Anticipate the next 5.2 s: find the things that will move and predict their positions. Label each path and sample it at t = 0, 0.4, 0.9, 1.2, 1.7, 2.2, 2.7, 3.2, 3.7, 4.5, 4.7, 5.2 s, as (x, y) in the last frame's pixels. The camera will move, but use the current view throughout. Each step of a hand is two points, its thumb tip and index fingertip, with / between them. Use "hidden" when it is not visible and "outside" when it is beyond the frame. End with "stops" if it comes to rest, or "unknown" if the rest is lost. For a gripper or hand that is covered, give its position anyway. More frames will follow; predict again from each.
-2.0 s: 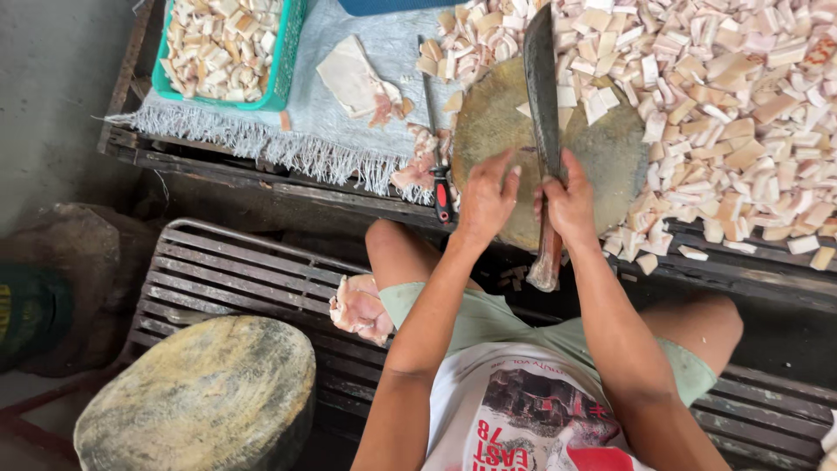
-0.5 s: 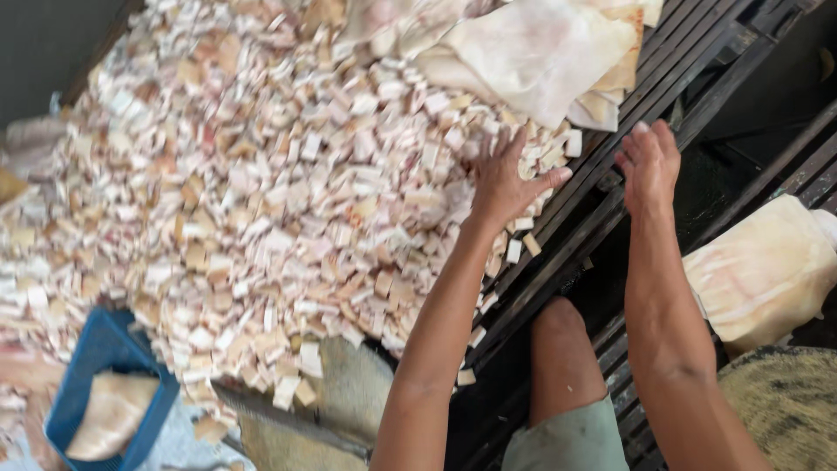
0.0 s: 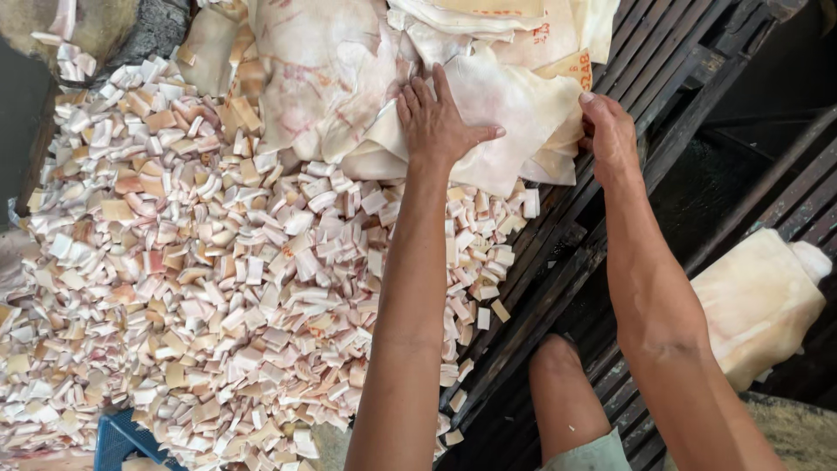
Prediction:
bundle of pork skin sheets: (504, 118) (507, 147) (486, 168) (500, 178) (538, 221) (517, 127) (507, 129) (534, 206) (499, 278) (344, 467) outside outside
left hand: (503, 136)/(430, 63) (492, 136)/(413, 57) (474, 139)/(464, 106) (479, 160)/(471, 133) (526, 210)/(520, 172) (468, 35)/outside (471, 129)/(458, 73) (498, 262)/(494, 186) (467, 375)/(453, 277) outside outside outside
right hand: (582, 101)/(597, 96) (575, 110)/(563, 106) (541, 151)/(528, 125) (536, 184)/(532, 148) (582, 219)/(561, 183) (597, 153)/(605, 124) (578, 183)/(552, 160) (585, 261)/(555, 230) (561, 329)/(522, 284) outside/(347, 451) outside outside

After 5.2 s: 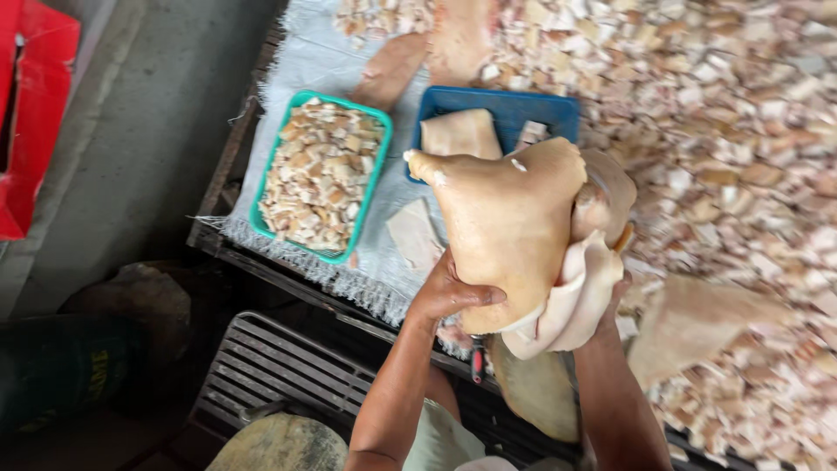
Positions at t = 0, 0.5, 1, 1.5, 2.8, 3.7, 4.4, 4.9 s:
bundle of pork skin sheets: (523, 238) (435, 98) (430, 46) (415, 58) stops
tan triangular pork skin sheet: (693, 324) (693, 324) (693, 324) (693, 324) (768, 451) outside outside outside
left hand: (501, 297)/(497, 232) (392, 103)/(391, 72) (416, 80)/(409, 72) (510, 200)/(505, 165) outside/(796, 443) outside outside outside
right hand: (600, 256)/(576, 216) (467, 61)/(464, 51) (478, 34)/(497, 24) (521, 209)/(530, 194) outside outside outside outside

